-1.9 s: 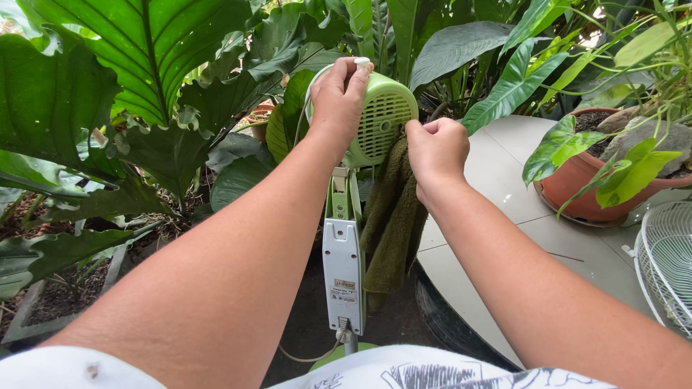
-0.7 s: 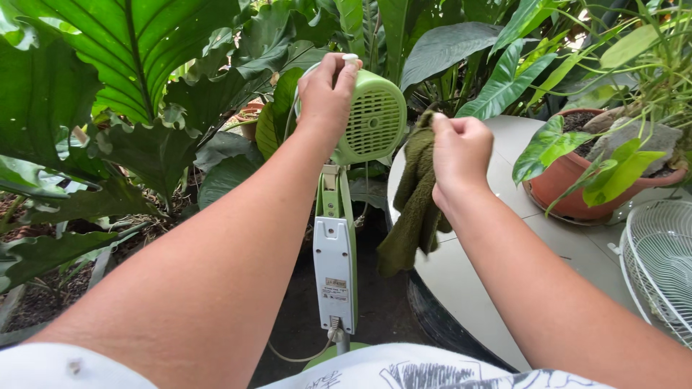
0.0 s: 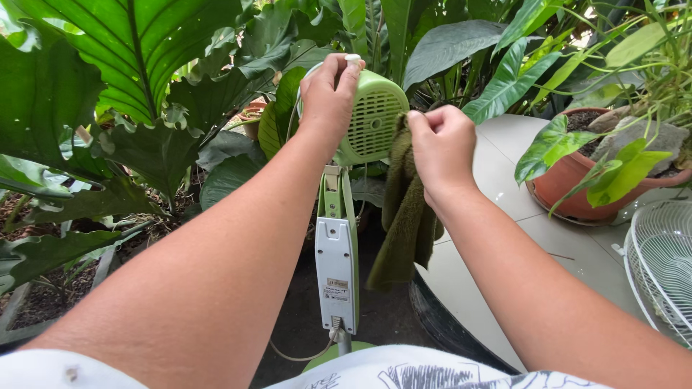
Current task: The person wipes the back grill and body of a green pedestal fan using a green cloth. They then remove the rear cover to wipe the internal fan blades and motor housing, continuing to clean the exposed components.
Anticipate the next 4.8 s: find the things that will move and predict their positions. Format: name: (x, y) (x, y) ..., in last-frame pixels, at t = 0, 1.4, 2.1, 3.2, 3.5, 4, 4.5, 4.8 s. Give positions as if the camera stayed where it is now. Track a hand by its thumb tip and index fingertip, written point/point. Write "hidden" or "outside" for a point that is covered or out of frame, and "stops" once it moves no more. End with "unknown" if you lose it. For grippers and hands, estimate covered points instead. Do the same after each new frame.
olive green cloth: (407, 205) (393, 203) (392, 236) (384, 224) (385, 207) (388, 211) (398, 186) (405, 206)
right hand: (412, 115)/(418, 130) (399, 98)/(409, 113) (418, 132)/(422, 139) (400, 125)/(404, 133) (408, 124)/(411, 139) (406, 116)/(398, 126) (442, 108)/(431, 110) (413, 98)/(415, 106)

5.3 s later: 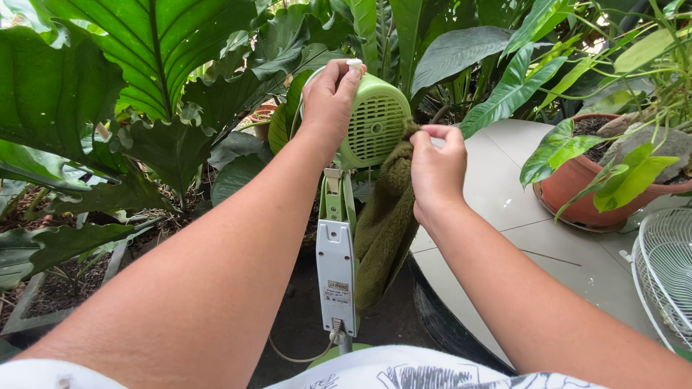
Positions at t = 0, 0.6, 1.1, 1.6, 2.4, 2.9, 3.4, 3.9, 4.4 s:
olive green cloth: (386, 216) (383, 200) (389, 211) (390, 227) (382, 217) (394, 207) (386, 211) (385, 209) (403, 201)
right hand: (414, 136)/(423, 134) (400, 120)/(398, 131) (401, 124)/(400, 139) (408, 132)/(417, 144) (406, 128)/(405, 136) (420, 130)/(410, 134) (407, 123)/(404, 127) (401, 118)/(406, 120) (445, 124)/(445, 125)

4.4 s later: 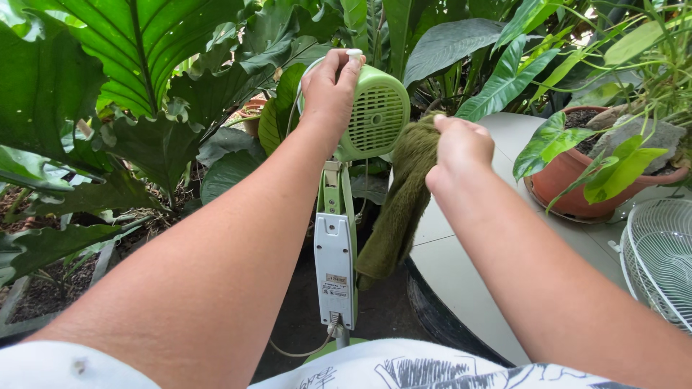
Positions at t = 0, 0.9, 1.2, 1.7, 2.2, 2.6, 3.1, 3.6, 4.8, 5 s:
olive green cloth: (402, 194) (383, 229) (384, 221) (384, 222) (367, 166) (358, 179) (363, 182) (374, 160) (376, 182) (373, 195)
green pedestal fan: (363, 130) (364, 128) (363, 129) (361, 127) (348, 125) (347, 122) (355, 126) (349, 129) (357, 136) (361, 139)
left hand: (358, 58)/(359, 61) (359, 58)/(358, 61) (358, 58)/(357, 62) (354, 56)/(353, 57) (351, 57)/(353, 56) (352, 60)/(355, 62) (354, 61)/(362, 62) (358, 66)/(367, 66) (352, 70)/(342, 68) (358, 74)/(322, 67)
right hand: (444, 117)/(445, 118) (404, 142)/(399, 149) (403, 142)/(408, 150) (399, 129)/(405, 144) (355, 38)/(369, 12) (380, 58)/(382, 49) (404, 56)/(405, 41) (387, 58)/(386, 42) (400, 109)/(364, 121) (399, 123)/(370, 120)

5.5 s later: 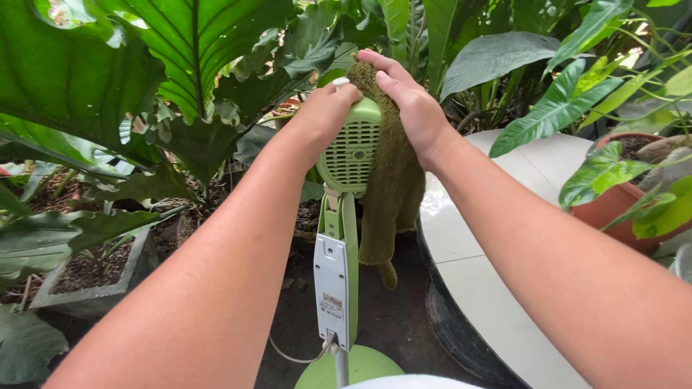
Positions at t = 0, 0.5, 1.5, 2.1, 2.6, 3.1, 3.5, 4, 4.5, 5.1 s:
olive green cloth: (393, 173) (379, 197) (394, 199) (399, 183) (385, 175) (384, 163) (386, 159) (393, 152) (406, 155) (408, 160)
green pedestal fan: (353, 158) (350, 155) (360, 152) (356, 159) (348, 161) (351, 153) (352, 153) (361, 145) (374, 155) (376, 156)
left hand: (355, 93)/(361, 100) (351, 91)/(355, 95) (359, 90)/(355, 89) (359, 91)/(360, 94) (346, 68)/(355, 93) (357, 82)/(353, 71) (361, 86)/(353, 88) (372, 84)/(355, 91) (389, 92)/(370, 97) (396, 93)/(372, 96)
right hand: (386, 76)/(361, 56) (413, 105)/(410, 84) (412, 100)/(387, 114) (357, 70)/(348, 63) (377, 87)/(357, 75) (369, 52)/(353, 60) (353, 63)/(356, 64) (380, 41)/(376, 42) (381, 69)/(379, 66) (395, 77)/(387, 72)

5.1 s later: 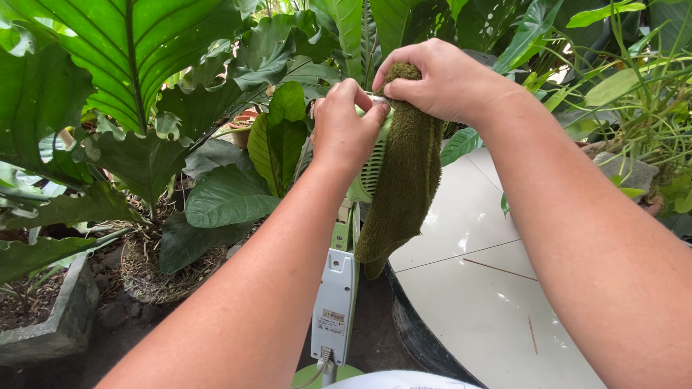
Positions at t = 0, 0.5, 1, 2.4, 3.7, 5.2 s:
olive green cloth: (404, 173) (415, 161) (408, 170) (403, 179) (409, 180) (403, 179)
left hand: (386, 108)/(363, 112) (392, 114)/(372, 111) (389, 111)/(370, 111) (393, 111)/(374, 107) (377, 107)/(374, 95) (381, 110)/(366, 95)

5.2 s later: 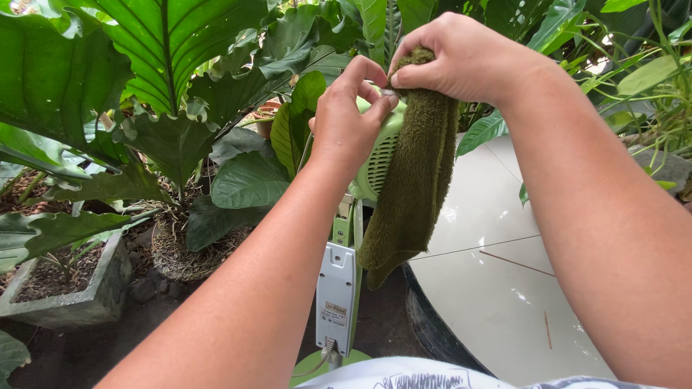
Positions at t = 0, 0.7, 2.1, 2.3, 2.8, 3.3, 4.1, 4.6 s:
olive green cloth: (413, 173) (396, 180) (417, 189) (407, 217) (393, 212) (359, 166) (365, 172) (364, 176)
green pedestal fan: (376, 165) (357, 168) (383, 167) (383, 170) (361, 166) (411, 184) (411, 184) (401, 179)
left hand: (394, 100)/(379, 84) (384, 100)/(374, 86) (381, 101)/(387, 84) (387, 100)/(393, 89) (360, 93)/(368, 97) (308, 99)/(310, 113) (349, 122)/(293, 127) (354, 95)/(364, 85)
right hand: (402, 84)/(399, 76) (390, 83)/(392, 80) (424, 89)/(422, 83) (425, 86)/(433, 79) (375, 113)/(370, 108) (398, 75)/(399, 66) (399, 82)/(375, 64) (404, 108)/(377, 98)

